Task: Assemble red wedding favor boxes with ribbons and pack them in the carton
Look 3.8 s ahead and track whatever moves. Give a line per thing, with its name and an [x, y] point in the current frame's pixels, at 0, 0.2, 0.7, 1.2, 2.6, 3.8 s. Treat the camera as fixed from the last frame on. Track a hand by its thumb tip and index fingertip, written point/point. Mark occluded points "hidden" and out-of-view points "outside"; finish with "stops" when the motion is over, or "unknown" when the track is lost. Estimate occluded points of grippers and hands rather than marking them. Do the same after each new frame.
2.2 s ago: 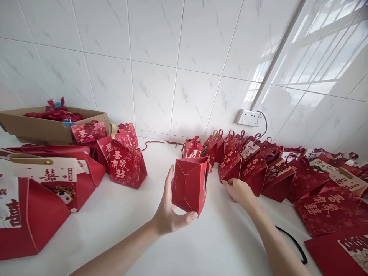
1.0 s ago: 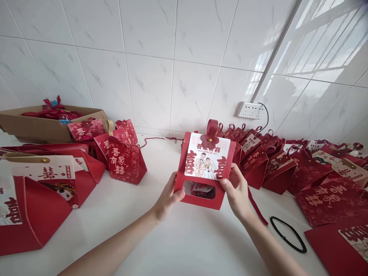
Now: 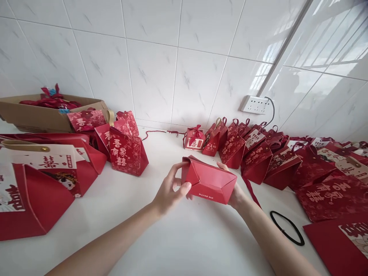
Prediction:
left hand: [192, 180]/[190, 168] [192, 175]/[196, 165] [196, 184]/[194, 174] [194, 184]/[196, 177] [192, 187]/[193, 187] [192, 178]/[194, 184]
right hand: [218, 160]/[209, 177] [215, 162]/[210, 175] [215, 163]/[217, 176] [217, 161]/[211, 172] [212, 166]/[209, 168] [215, 162]/[209, 171]

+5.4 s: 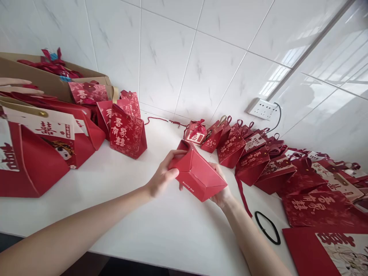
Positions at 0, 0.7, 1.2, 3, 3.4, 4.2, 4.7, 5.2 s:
red favor box with window and wedding couple card: [198, 172] [205, 174] [207, 171] [209, 176] [205, 174] [208, 175] [207, 174] [200, 152]
left hand: [184, 169]/[188, 157] [183, 175]/[191, 159] [188, 171]/[192, 161] [185, 178]/[191, 164] [182, 174]/[188, 163] [184, 182]/[188, 164] [185, 185]/[188, 165] [172, 147]/[172, 148]

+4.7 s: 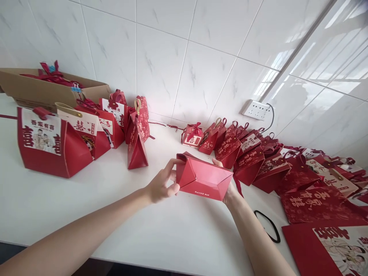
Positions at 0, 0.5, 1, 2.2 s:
red favor box with window and wedding couple card: [203, 176] [196, 155] [237, 224] hidden
left hand: [182, 187]/[185, 168] [169, 151]/[169, 152] [188, 186]/[190, 177] unknown
right hand: [213, 158]/[208, 175] [203, 174]/[215, 159] [260, 262]/[264, 237] unknown

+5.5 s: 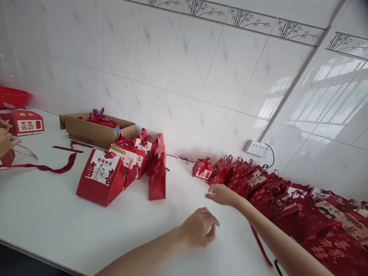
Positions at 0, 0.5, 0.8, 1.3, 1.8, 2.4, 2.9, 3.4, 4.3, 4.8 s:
red floral favor box with gold characters and strap: [157, 176] [159, 180] [203, 178] [223, 232] [228, 251] [211, 209] [215, 211] [212, 214] [209, 207] [214, 212]
left hand: [213, 231]/[220, 230] [215, 233]/[221, 235] [214, 227]/[218, 226] [212, 192]/[212, 197] [207, 182]/[212, 192] [215, 204]/[215, 199] [211, 200]/[203, 184] [211, 205]/[207, 203] [199, 182]/[206, 193] [201, 184]/[209, 197]
right hand: [209, 196]/[210, 197] [169, 171]/[169, 177] [220, 170]/[218, 171] [229, 196]/[228, 204] [229, 203]/[232, 214] [215, 206]/[219, 189] [233, 200]/[231, 207] [223, 200]/[219, 203] [223, 195]/[212, 196] [227, 198]/[216, 199]

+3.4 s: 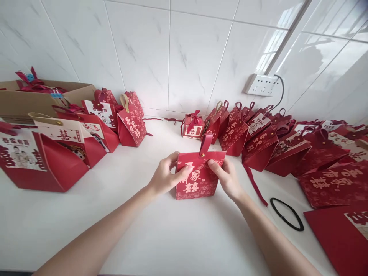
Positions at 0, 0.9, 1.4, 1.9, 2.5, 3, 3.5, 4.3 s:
red floral favor box with gold characters and strap: [197, 175] [195, 167] [200, 172] [201, 159] [204, 157] [205, 158] [205, 159] [220, 149]
left hand: [193, 167]/[188, 166] [176, 143]/[188, 154] [179, 144]/[192, 157] [193, 165]/[202, 161] [203, 192]/[204, 161] [205, 191]/[205, 160] [205, 192]/[205, 159] [202, 179]/[187, 175]
right hand: [208, 158]/[205, 162] [210, 152]/[197, 156] [215, 154]/[201, 158] [216, 158]/[218, 164] [217, 149]/[209, 149] [218, 149]/[213, 147] [220, 149]/[214, 149] [234, 151]/[231, 151]

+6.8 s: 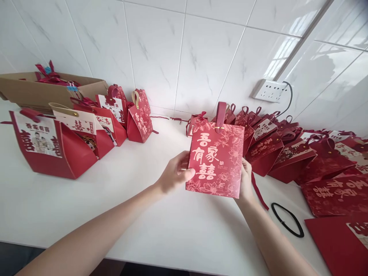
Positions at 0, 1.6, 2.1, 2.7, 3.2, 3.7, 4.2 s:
red floral favor box with gold characters and strap: [216, 159] [206, 166] [197, 162] [198, 161] [208, 157] [210, 154] [212, 164]
left hand: [198, 169]/[200, 158] [188, 150]/[197, 144] [200, 162]/[181, 142] [208, 172]/[189, 143] [183, 150]/[189, 142] [195, 164]/[188, 150] [193, 169]/[183, 153]
right hand: [230, 156]/[230, 164] [208, 161]/[208, 167] [208, 158]/[201, 159] [208, 155]/[198, 156] [209, 162]/[215, 154] [214, 162]/[227, 148] [224, 165]/[236, 146]

